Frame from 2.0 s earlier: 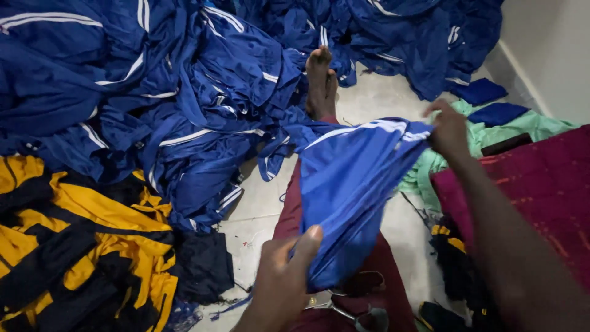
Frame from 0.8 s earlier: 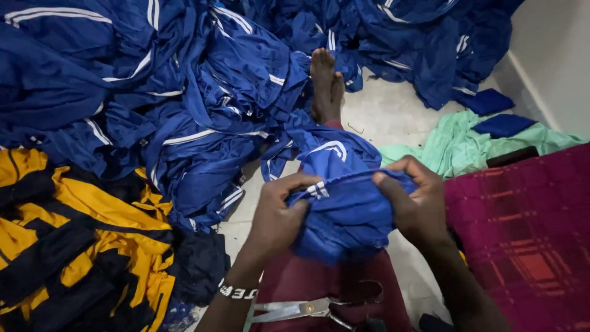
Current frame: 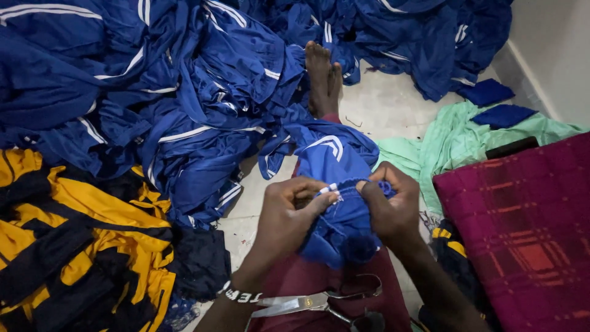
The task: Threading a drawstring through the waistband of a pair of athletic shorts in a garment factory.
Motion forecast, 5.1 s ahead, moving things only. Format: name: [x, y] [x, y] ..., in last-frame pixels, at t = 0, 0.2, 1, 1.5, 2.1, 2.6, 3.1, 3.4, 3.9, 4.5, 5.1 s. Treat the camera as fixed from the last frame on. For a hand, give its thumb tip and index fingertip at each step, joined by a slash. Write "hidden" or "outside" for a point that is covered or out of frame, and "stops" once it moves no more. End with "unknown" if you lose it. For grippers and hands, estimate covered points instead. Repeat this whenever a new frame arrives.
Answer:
blue athletic shorts with white stripes: [337, 198] [337, 195] [338, 200] [343, 200] [318, 192] [352, 192] [333, 176] [324, 152] [412, 124] [343, 154] [337, 180]
left hand: [333, 198]/[331, 193] [334, 194]/[334, 191] [340, 197]/[336, 209] [352, 201]/[339, 224] [266, 175]/[278, 177] [387, 242]/[373, 264] [348, 226]/[344, 226] [327, 173]/[326, 149] [262, 181]/[260, 168] [251, 163]/[263, 141] [302, 187]/[312, 154]
right hand: [356, 184]/[361, 192] [328, 191]/[335, 164] [350, 181]/[351, 183] [389, 165]/[349, 192] [373, 205]/[367, 165] [347, 145]/[345, 143] [348, 156]/[323, 138] [335, 167]/[328, 146] [467, 62]/[471, 90] [426, 99]/[439, 114] [363, 152]/[372, 166]

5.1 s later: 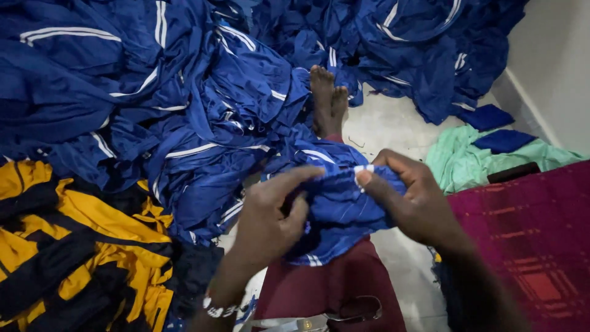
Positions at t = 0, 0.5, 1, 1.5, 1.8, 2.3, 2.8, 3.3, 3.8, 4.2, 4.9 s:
blue athletic shorts with white stripes: [339, 203] [341, 212] [344, 214] [344, 216] [339, 216] [340, 217] [339, 215] [337, 216] [331, 209] [335, 216] [350, 204]
left hand: [305, 208]/[316, 177] [335, 210]/[336, 208] [342, 213]/[341, 215] [315, 223]/[329, 194] [335, 209]/[335, 202] [334, 204]/[330, 212] [339, 208]/[337, 215] [334, 206]/[328, 213] [344, 205]/[336, 215] [329, 206]/[330, 228] [389, 265]/[375, 290]
right hand: [364, 177]/[373, 190] [360, 199]/[359, 183] [372, 197]/[373, 202] [362, 184]/[366, 180] [370, 179]/[370, 185] [350, 188]/[356, 182] [339, 198]/[345, 185] [346, 186]/[351, 187] [360, 182]/[338, 195] [360, 192]/[365, 202] [348, 152]/[349, 152]

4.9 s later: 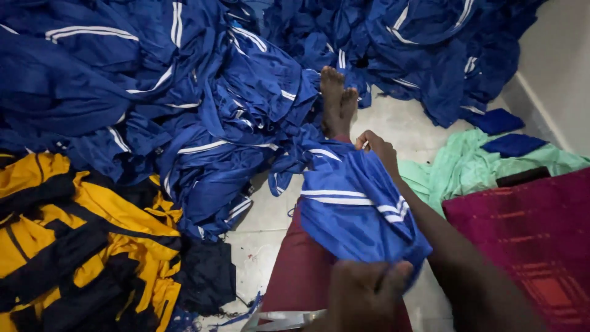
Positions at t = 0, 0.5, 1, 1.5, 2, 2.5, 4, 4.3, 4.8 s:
blue athletic shorts with white stripes: [360, 205] [340, 201] [346, 205] [346, 207] [350, 203] [350, 187] [334, 208] [342, 208] [336, 215]
long metal threading needle: hidden hidden hidden hidden [349, 177] hidden hidden [307, 195] [338, 166]
blue drawstring cord: hidden hidden hidden hidden hidden hidden [330, 214] [310, 216] [323, 202]
left hand: [399, 267]/[384, 291] [336, 203]/[330, 211] [341, 198]/[338, 192] [310, 221]/[329, 194] [344, 185]/[337, 164] [344, 194]/[338, 171] [315, 244]/[327, 231] [311, 244]/[317, 246] [311, 245]/[317, 247]
right hand: [358, 154]/[359, 153] [355, 190]/[339, 149] [346, 183]/[359, 168] [365, 179]/[372, 192] [372, 183]/[362, 192] [334, 219]/[330, 192] [365, 168]/[358, 184] [315, 187]/[312, 193] [333, 156]/[330, 162]

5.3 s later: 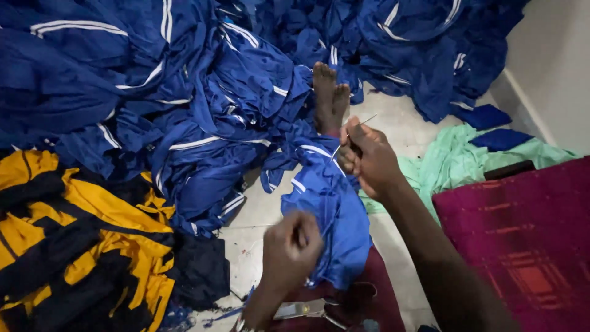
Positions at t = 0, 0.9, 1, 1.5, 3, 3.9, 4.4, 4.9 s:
blue athletic shorts with white stripes: [332, 210] [331, 210] [335, 206] [333, 206] [316, 184] [366, 198] [342, 192] [342, 192]
long metal threading needle: [363, 123] [333, 180] [334, 174] [334, 160] [393, 149] hidden hidden hidden
blue drawstring cord: [330, 221] hidden hidden hidden hidden hidden [312, 182] [292, 209]
left hand: [320, 232]/[316, 225] [285, 208]/[269, 180] [308, 208]/[308, 191] [310, 195]/[308, 194] [233, 171]/[230, 184] [251, 153]/[253, 161] [320, 169]/[323, 174] [291, 197]/[296, 206]
right hand: [358, 117]/[348, 140] [329, 217]/[341, 206] [332, 206]/[342, 199] [336, 191]/[347, 189] [375, 175]/[390, 170] unknown

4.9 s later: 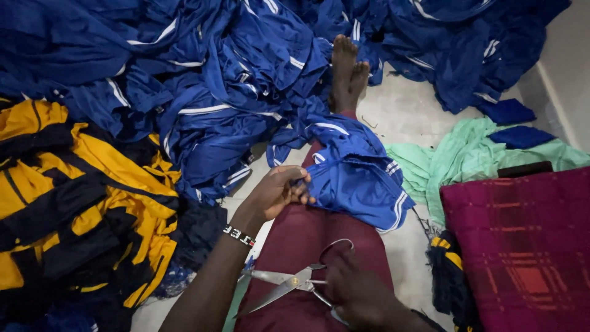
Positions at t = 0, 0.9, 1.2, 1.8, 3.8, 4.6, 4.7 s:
large metal tailor's scissors: [304, 280] [328, 234] [290, 208] [323, 293] [334, 285] stops
long metal threading needle: hidden [348, 223] [315, 192] hidden [356, 172] [365, 203] [368, 211]
blue drawstring cord: [302, 183] [274, 187] [282, 217] hidden [334, 195] [379, 184] [370, 185]
left hand: [302, 170]/[306, 180] [264, 188]/[267, 197] [263, 190]/[263, 203] [315, 183]/[319, 191] unknown
right hand: [334, 304]/[319, 281] [352, 258]/[353, 228] [303, 240]/[313, 215] [359, 277]/[347, 298] [340, 177]/[351, 185] [376, 190]/[379, 196] [381, 186]/[379, 187]

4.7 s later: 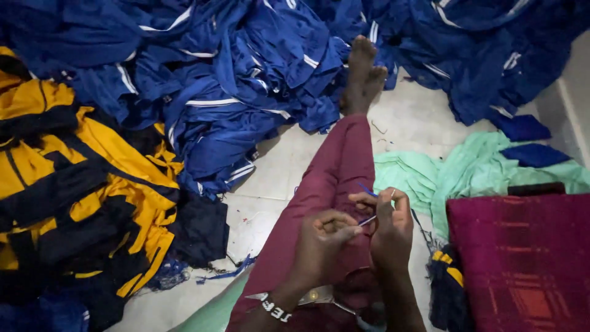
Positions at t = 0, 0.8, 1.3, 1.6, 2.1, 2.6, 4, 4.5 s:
long metal threading needle: [367, 220] [321, 189] [328, 206] [334, 214] [339, 211] [342, 210] hidden hidden
blue drawstring cord: [372, 194] [358, 184] [350, 190] [349, 192] [353, 195] [354, 196] [355, 200] [349, 202]
left hand: [357, 232]/[356, 224] [325, 187]/[335, 181] [335, 194]/[337, 188] [340, 203]/[345, 197] [343, 206]/[346, 201] [346, 209]/[347, 204] [351, 212]/[350, 208] [347, 213]/[348, 209]
right hand: [383, 197]/[380, 196] [368, 196]/[366, 193] [358, 196]/[354, 191] [352, 201]/[348, 195] [356, 202]/[351, 201] [355, 204]/[353, 204] [359, 207]/[360, 203] [354, 209]/[362, 193]

